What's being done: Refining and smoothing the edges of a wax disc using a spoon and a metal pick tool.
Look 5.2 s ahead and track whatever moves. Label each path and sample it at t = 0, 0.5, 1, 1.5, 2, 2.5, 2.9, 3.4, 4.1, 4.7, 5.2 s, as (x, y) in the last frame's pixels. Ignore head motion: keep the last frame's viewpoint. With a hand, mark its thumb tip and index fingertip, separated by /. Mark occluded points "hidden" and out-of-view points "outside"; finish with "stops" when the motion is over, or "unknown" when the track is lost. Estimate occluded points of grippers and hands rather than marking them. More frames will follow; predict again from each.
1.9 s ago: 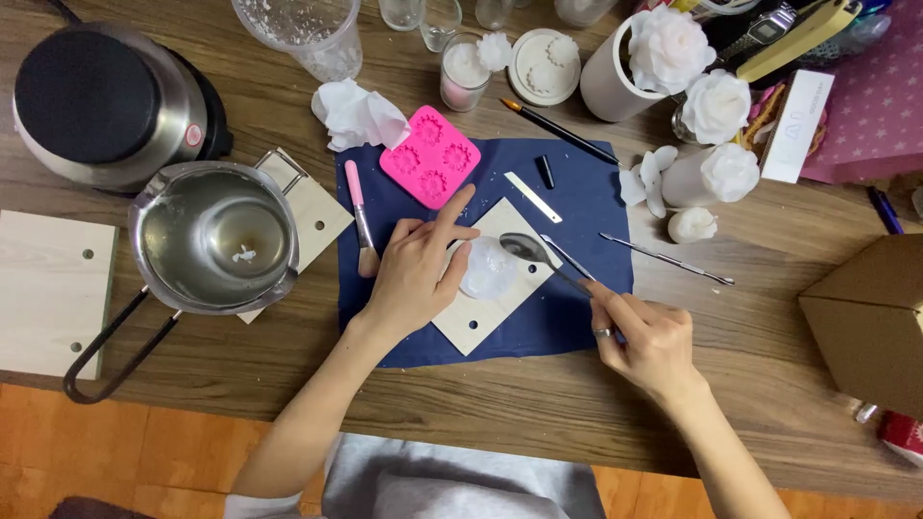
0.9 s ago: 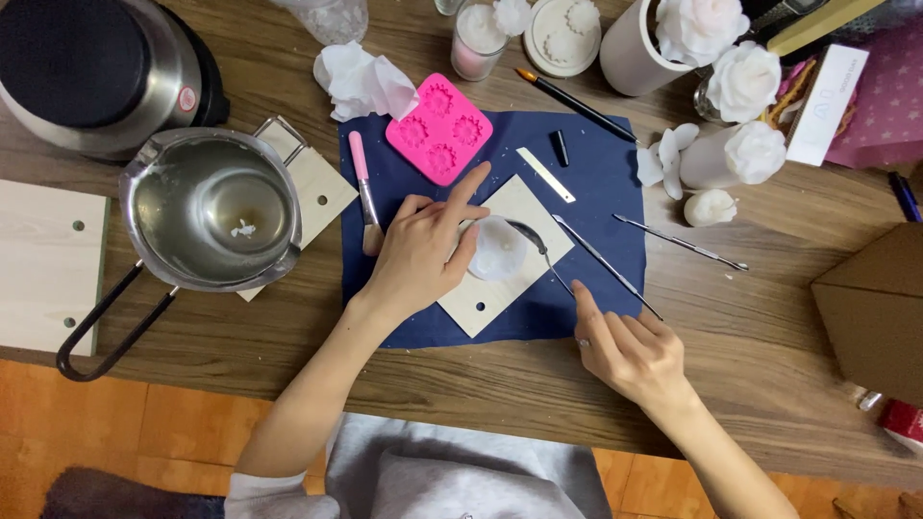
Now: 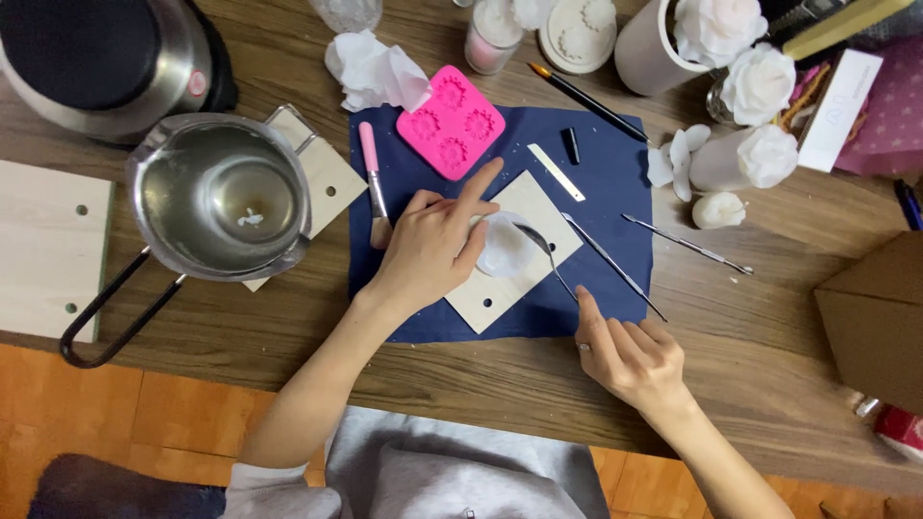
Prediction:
metal spoon: (552, 264) (305, 201) (265, 183) (322, 201) (575, 240) (580, 252) (575, 252) (581, 241) (292, 215) (591, 211) (558, 268)
left hand: (483, 227)/(500, 166) (483, 234)/(482, 213) (497, 222)/(476, 239) (493, 228)/(478, 241) (463, 231)/(488, 204) (458, 222)/(488, 211) (460, 223)/(487, 211) (459, 226)/(489, 202) (486, 231)/(483, 214) (471, 229)/(487, 193) (464, 219)/(487, 209)
right hand: (598, 334)/(579, 296) (376, 224)/(371, 210) (316, 184)/(330, 182) (380, 199)/(393, 207) (621, 259)/(630, 277) (616, 274)/(623, 288) (610, 277)/(621, 290) (620, 258)/(626, 277) (352, 228)/(351, 231) (639, 249)/(631, 248) (596, 309)/(594, 306)

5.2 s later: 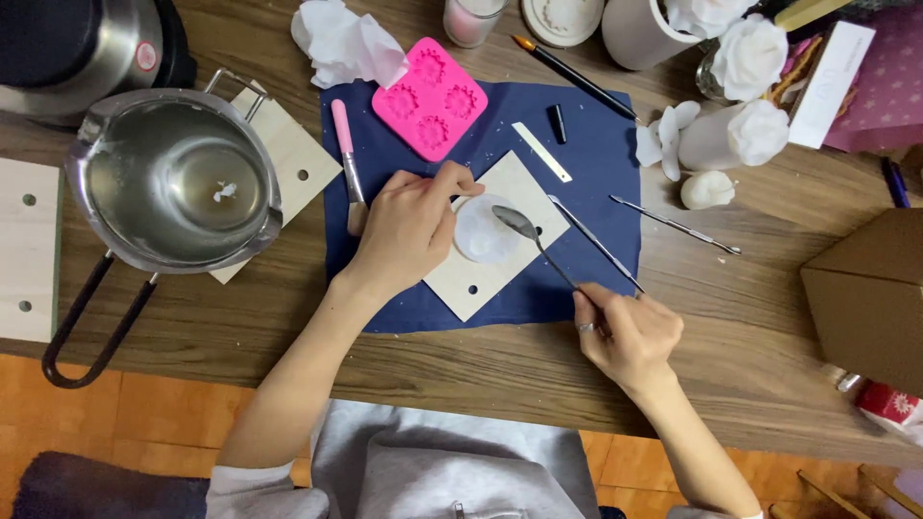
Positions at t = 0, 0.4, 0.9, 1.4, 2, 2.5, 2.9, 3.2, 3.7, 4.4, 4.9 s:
metal spoon: (545, 252) (536, 255) (531, 258) (529, 259) (528, 258) (530, 258) (527, 257) (538, 256) (533, 256) (522, 266) (521, 266)
left hand: (445, 202)/(469, 191) (451, 199)/(476, 189) (471, 202)/(489, 175) stops
right hand: (584, 294)/(582, 290) (578, 301)/(575, 297) (576, 319)/(564, 306) (562, 313)/(562, 319) (554, 309)/(556, 332) (558, 307)/(560, 333) (558, 310)/(557, 333) (570, 309)/(569, 320) (572, 317)/(569, 327) (560, 320)/(560, 332) (558, 320)/(560, 337)

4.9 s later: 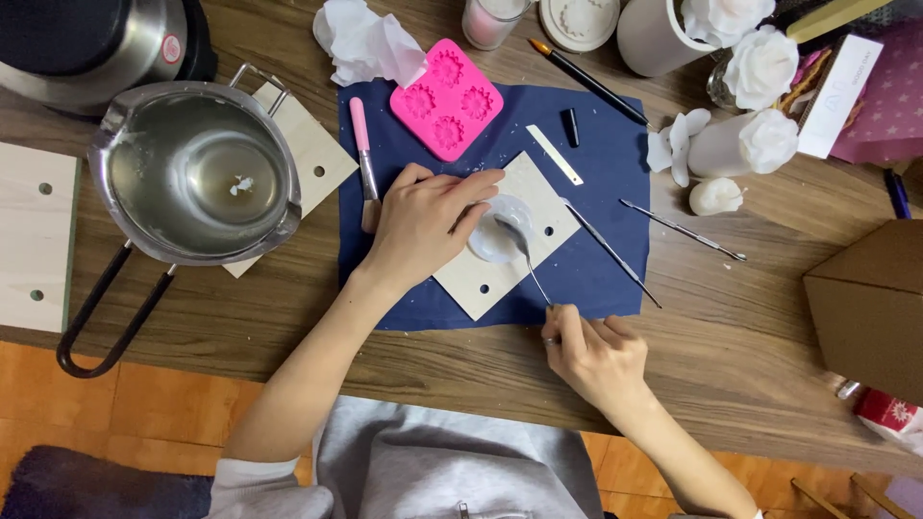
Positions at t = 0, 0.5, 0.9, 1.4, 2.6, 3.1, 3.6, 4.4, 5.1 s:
metal spoon: (531, 267) (534, 266) (537, 266) (534, 269) (574, 248) (693, 168) (673, 179) (546, 157) (230, 168)
left hand: (481, 202)/(502, 177) (480, 202)/(501, 177) (481, 202)/(500, 178) (481, 202)/(500, 178) (482, 202)/(501, 177) (512, 241)/(522, 210) (531, 262)/(543, 218) (524, 250)/(531, 195) (505, 203)/(495, 199)
right hand: (566, 321)/(568, 338) (569, 312)/(575, 328) (573, 317)/(579, 326) (578, 323)/(579, 331) (604, 310)/(605, 318) (710, 228)/(694, 245) (689, 231)/(672, 242) (584, 213)/(568, 221) (308, 190)/(294, 169)

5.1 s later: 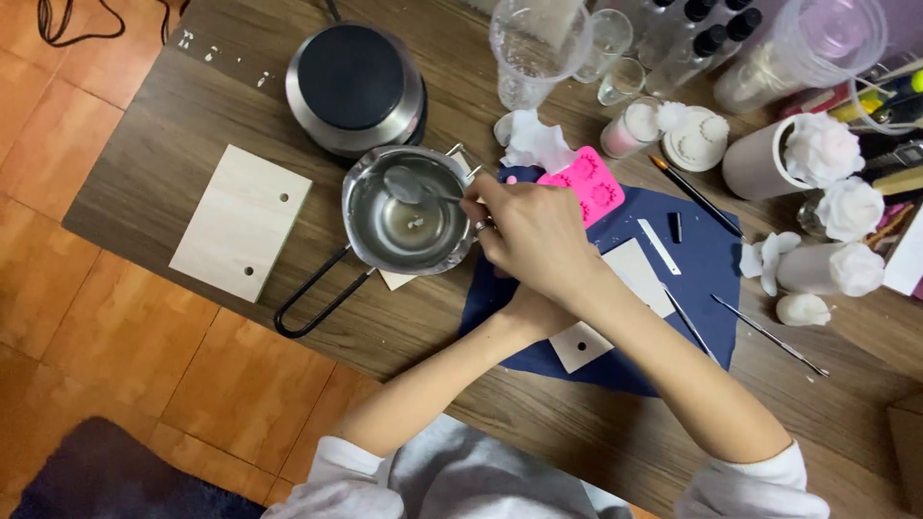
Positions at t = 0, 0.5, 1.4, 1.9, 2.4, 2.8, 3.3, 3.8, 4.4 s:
metal spoon: (440, 199) (439, 201) (671, 328) (657, 326) (658, 323) (663, 321) (661, 322) (617, 250) (479, 210)
left hand: (611, 270)/(601, 265) (615, 278)/(598, 277) (596, 257)/(598, 260) (593, 262)/(604, 262) (599, 260)/(609, 258) (607, 257)/(611, 257) (606, 259)/(613, 258) (601, 282)/(603, 289) (398, 213)/(396, 223)
right hand: (486, 224)/(483, 208) (479, 209)/(480, 186) (721, 349)/(723, 356) (694, 344)/(697, 346) (690, 344)/(696, 347) (697, 346)/(702, 347) (694, 345)/(700, 347) (667, 271)/(666, 274) (516, 229)/(510, 224)

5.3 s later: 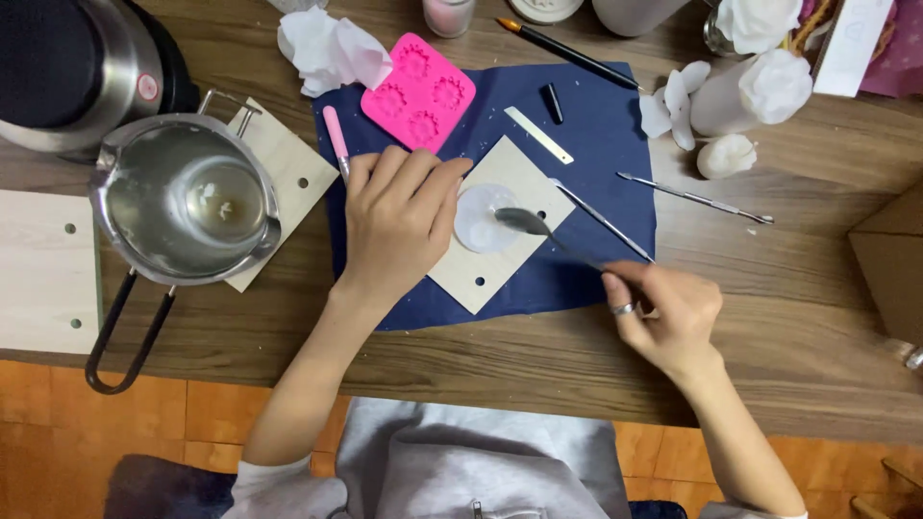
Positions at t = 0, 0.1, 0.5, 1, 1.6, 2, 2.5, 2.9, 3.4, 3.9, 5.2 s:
metal spoon: (560, 245) (553, 246) (551, 249) (546, 251) (545, 255) (552, 252) (549, 251) (546, 258) (545, 258) (550, 250) (542, 262)
left hand: (453, 170)/(466, 167) (456, 174)/(461, 175) (460, 202)/(477, 181) (483, 252)/(484, 176) stops

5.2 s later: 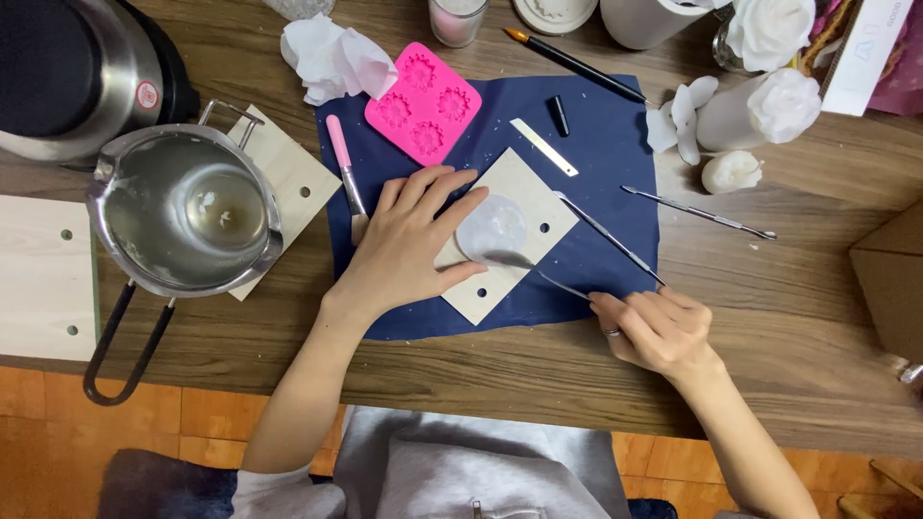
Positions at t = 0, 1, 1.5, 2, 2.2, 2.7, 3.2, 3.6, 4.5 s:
metal spoon: (544, 274) (543, 267) (463, 162) (231, 222) (233, 221) (247, 234) stops
left hand: (482, 266)/(487, 195) (482, 267)/(485, 195) (488, 280)/(486, 185) (494, 274)/(491, 193) (501, 271)/(492, 188) (497, 271)/(502, 209) (499, 255)/(487, 225) (496, 254)/(486, 226) (509, 264)/(503, 203)
right hand: (613, 298)/(605, 305) (612, 293)/(604, 298) (561, 195)/(538, 173) (298, 263)/(248, 210) (299, 270)/(248, 216) (545, 200)/(545, 179) (526, 273)/(518, 224) (524, 268)/(516, 226) (516, 262)/(512, 208)

